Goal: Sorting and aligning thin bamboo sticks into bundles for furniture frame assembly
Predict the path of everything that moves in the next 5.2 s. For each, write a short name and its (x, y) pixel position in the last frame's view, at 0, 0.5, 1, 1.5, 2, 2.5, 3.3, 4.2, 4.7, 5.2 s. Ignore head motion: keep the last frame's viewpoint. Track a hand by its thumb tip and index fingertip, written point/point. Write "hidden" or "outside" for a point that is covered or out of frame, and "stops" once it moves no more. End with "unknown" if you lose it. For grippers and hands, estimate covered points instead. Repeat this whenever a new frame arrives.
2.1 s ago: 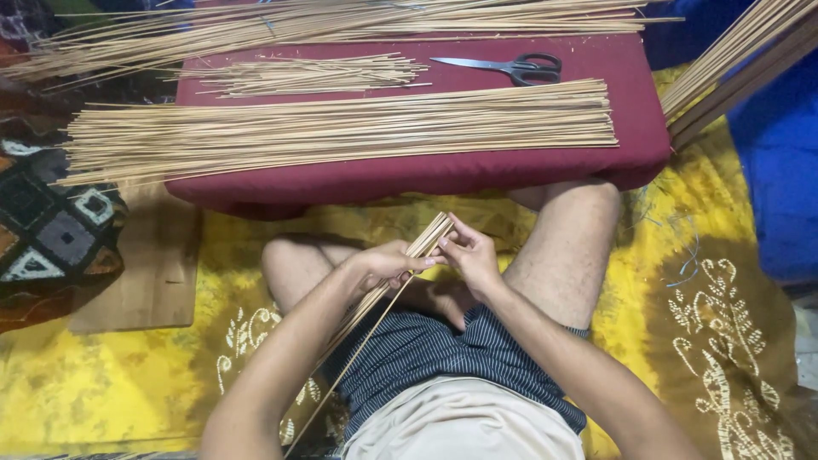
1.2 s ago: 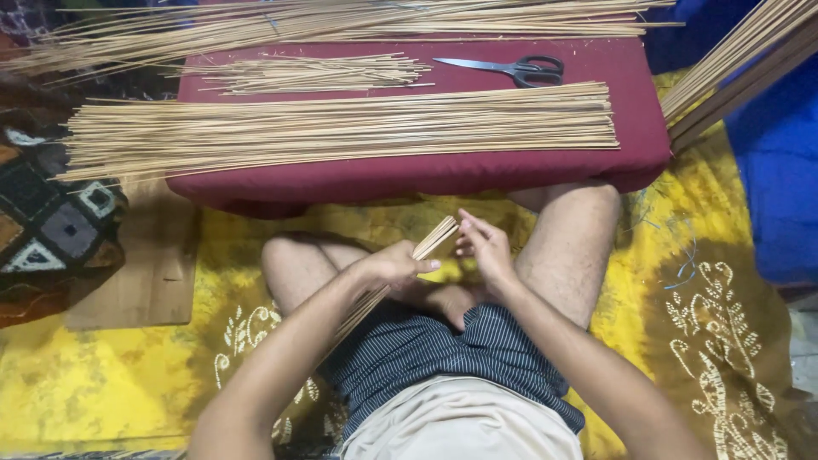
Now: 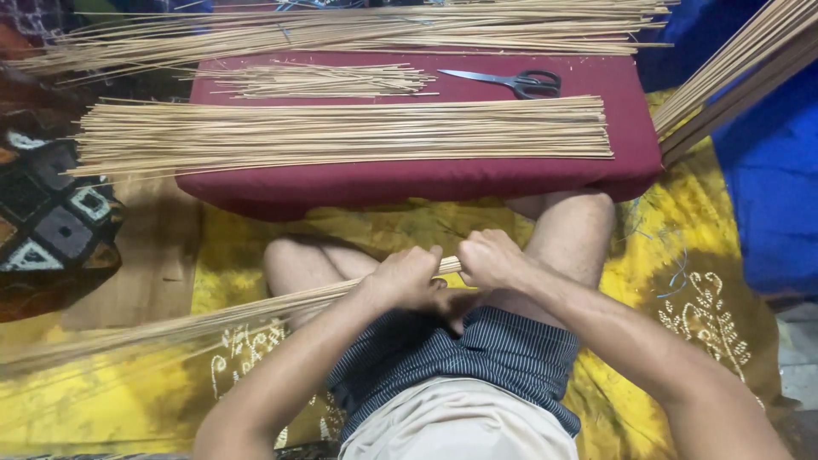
left hand: (442, 284)/(433, 268) (430, 286)/(424, 286) (448, 283)/(430, 286) (425, 272)/(426, 271) (442, 283)/(437, 289) (436, 275)/(426, 272) (434, 280)/(427, 277) (434, 283)/(421, 278) (408, 283)/(406, 291) (422, 283)/(423, 286)
right hand: (464, 268)/(476, 268) (462, 276)/(476, 265) (465, 253)/(470, 246) (453, 277)/(472, 272) (460, 257)/(467, 249) (455, 263)/(469, 258) (457, 268)/(470, 266) (455, 268)/(467, 266) (481, 204)/(463, 215) (464, 201)/(427, 237)

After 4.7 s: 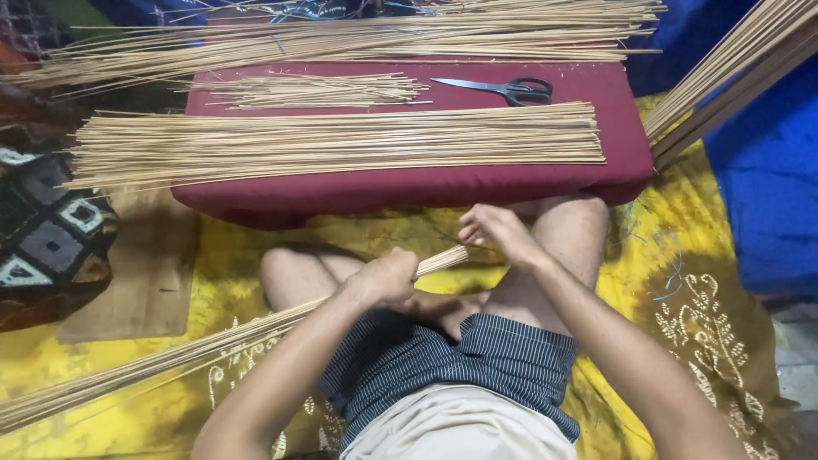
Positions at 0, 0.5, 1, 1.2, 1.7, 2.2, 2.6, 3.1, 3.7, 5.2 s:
bundle of long thin bamboo sticks: (256, 331) (252, 330) (245, 311) (249, 324) (250, 317) (249, 313) (256, 322) (262, 325) (250, 343) (235, 352)
left hand: (405, 290)/(404, 298) (419, 290)/(420, 292) (422, 304)/(421, 284) (433, 290)/(422, 281) (420, 287)/(420, 290) (424, 276)/(416, 290) (409, 277)/(408, 283) (419, 288)/(418, 288) (389, 294)/(386, 286) (387, 290)/(386, 287)
right hand: (476, 210)/(459, 221) (459, 207)/(424, 244) (454, 285)/(462, 281) (455, 271)/(464, 271) (453, 281)/(464, 272) (455, 261)/(459, 257) (504, 181)/(471, 200) (469, 202)/(430, 226) (468, 159)/(470, 155) (477, 181)/(474, 184)

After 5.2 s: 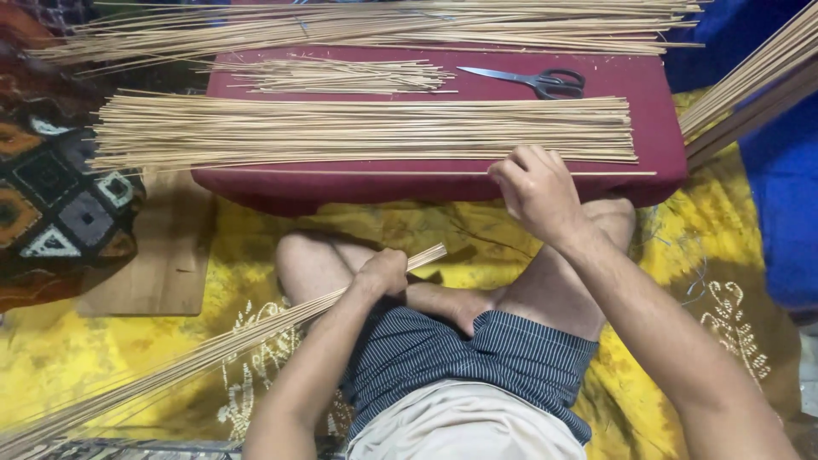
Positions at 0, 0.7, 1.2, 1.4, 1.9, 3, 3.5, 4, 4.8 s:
bundle of long thin bamboo sticks: (249, 336) (255, 328) (241, 311) (215, 315) (328, 299) (375, 325) (371, 321) (273, 331) (265, 311)
single thin bamboo stick: (415, 172) (358, 277) (306, 294) (323, 280) (384, 317) (383, 350) hidden hidden hidden
left hand: (401, 281)/(400, 279) (418, 265)/(411, 273) (395, 265)/(386, 262) (371, 265)/(365, 273) (413, 271)/(388, 282) (464, 269)/(444, 274) (461, 263)/(440, 274) (456, 303)/(436, 294) (454, 288)/(441, 268)
right hand: (501, 176)/(498, 179) (460, 255)/(455, 252) (472, 246)/(466, 243) (498, 230)/(486, 225) (478, 224)/(484, 213) (460, 245)/(475, 220) (474, 231)/(477, 222) (533, 194)/(482, 210) (468, 273)/(479, 272)

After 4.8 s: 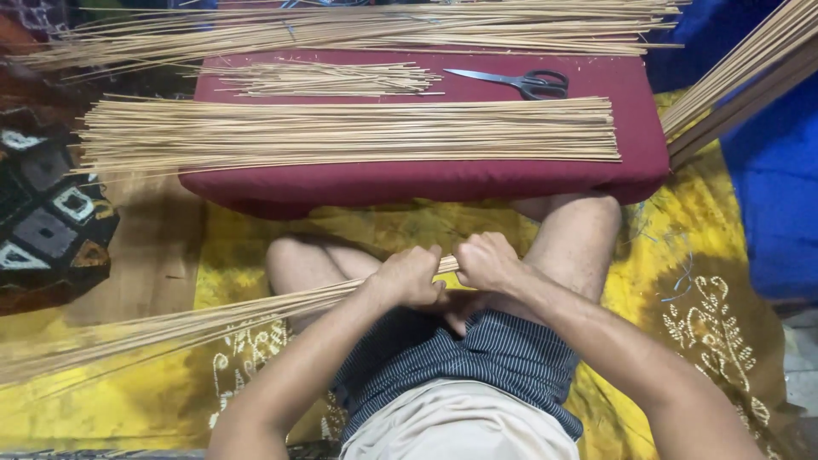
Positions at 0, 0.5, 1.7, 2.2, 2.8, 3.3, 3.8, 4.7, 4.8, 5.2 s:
bundle of long thin bamboo sticks: (256, 313) (261, 328) (250, 301) (255, 323) (255, 316) (247, 293) (257, 310) (257, 320) (262, 320) (251, 303)
left hand: (446, 286)/(433, 266) (443, 286)/(429, 295) (437, 279)/(433, 274) (444, 289)/(442, 293) (444, 282)/(439, 279) (435, 278)/(436, 278) (441, 282)/(437, 293) (446, 285)/(441, 289) (441, 280)/(437, 285) (441, 277)/(430, 270)
right hand: (460, 271)/(471, 270) (460, 272)/(470, 261) (461, 272)/(473, 271) (462, 260)/(467, 255) (464, 259)/(472, 256) (462, 276)/(474, 268) (466, 254)/(473, 250) (469, 253)/(471, 247) (465, 256)/(466, 243) (461, 267)/(472, 264)

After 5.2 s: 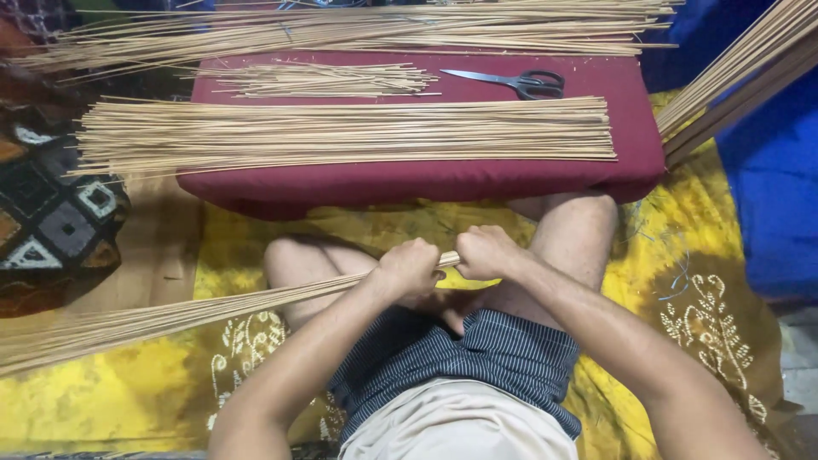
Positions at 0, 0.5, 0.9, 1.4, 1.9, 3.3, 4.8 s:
bundle of long thin bamboo sticks: (249, 303) (254, 318) (251, 312) (253, 316) (252, 316) (225, 336) (227, 338)
left hand: (440, 276)/(429, 270) (435, 284)/(424, 295) (441, 281)/(427, 274) (429, 280)/(427, 283) (426, 279)/(426, 295) (383, 280)/(383, 282) (388, 285)/(389, 285)
right hand: (459, 266)/(470, 263) (458, 269)/(465, 255) (464, 265)/(475, 263) (459, 278)/(472, 264) (460, 257)/(467, 253) (491, 141)/(492, 127) (482, 183)/(474, 183)

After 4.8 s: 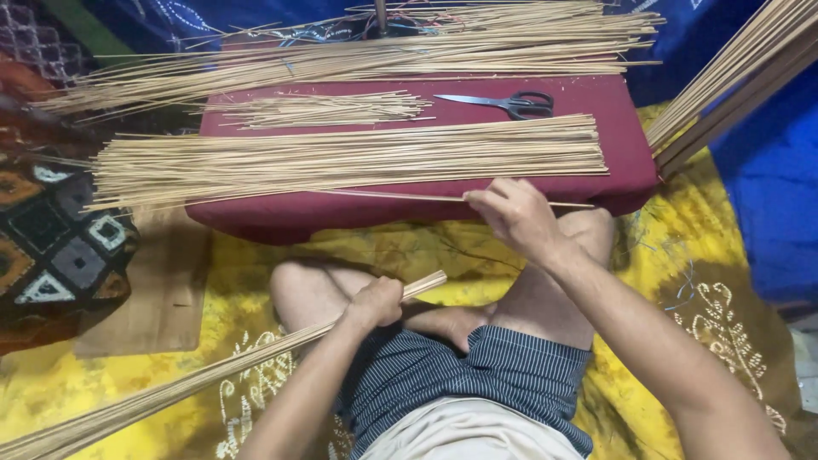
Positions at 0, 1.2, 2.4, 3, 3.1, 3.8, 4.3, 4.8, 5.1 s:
bundle of long thin bamboo sticks: (236, 363) (228, 355) (356, 345) (362, 338) (362, 338) (257, 340) (265, 373) (257, 342) (266, 352)
single thin bamboo stick: (371, 194) (345, 321) (371, 348) hidden hidden hidden hidden hidden hidden
left hand: (393, 305)/(394, 305) (366, 305)/(361, 310) (454, 290)/(436, 290) (453, 286)/(432, 291) (453, 287)/(435, 292) (441, 321)/(431, 304) (434, 319)/(430, 314) (433, 313)/(429, 311) (443, 313)/(424, 319)
right hand: (479, 203)/(471, 204) (492, 232)/(492, 222) (468, 257)/(475, 248) (468, 255)/(475, 248) (467, 256)/(475, 249) (463, 315)/(476, 316) (464, 303)/(469, 296) (459, 311)/(470, 303) (460, 287)/(468, 282)

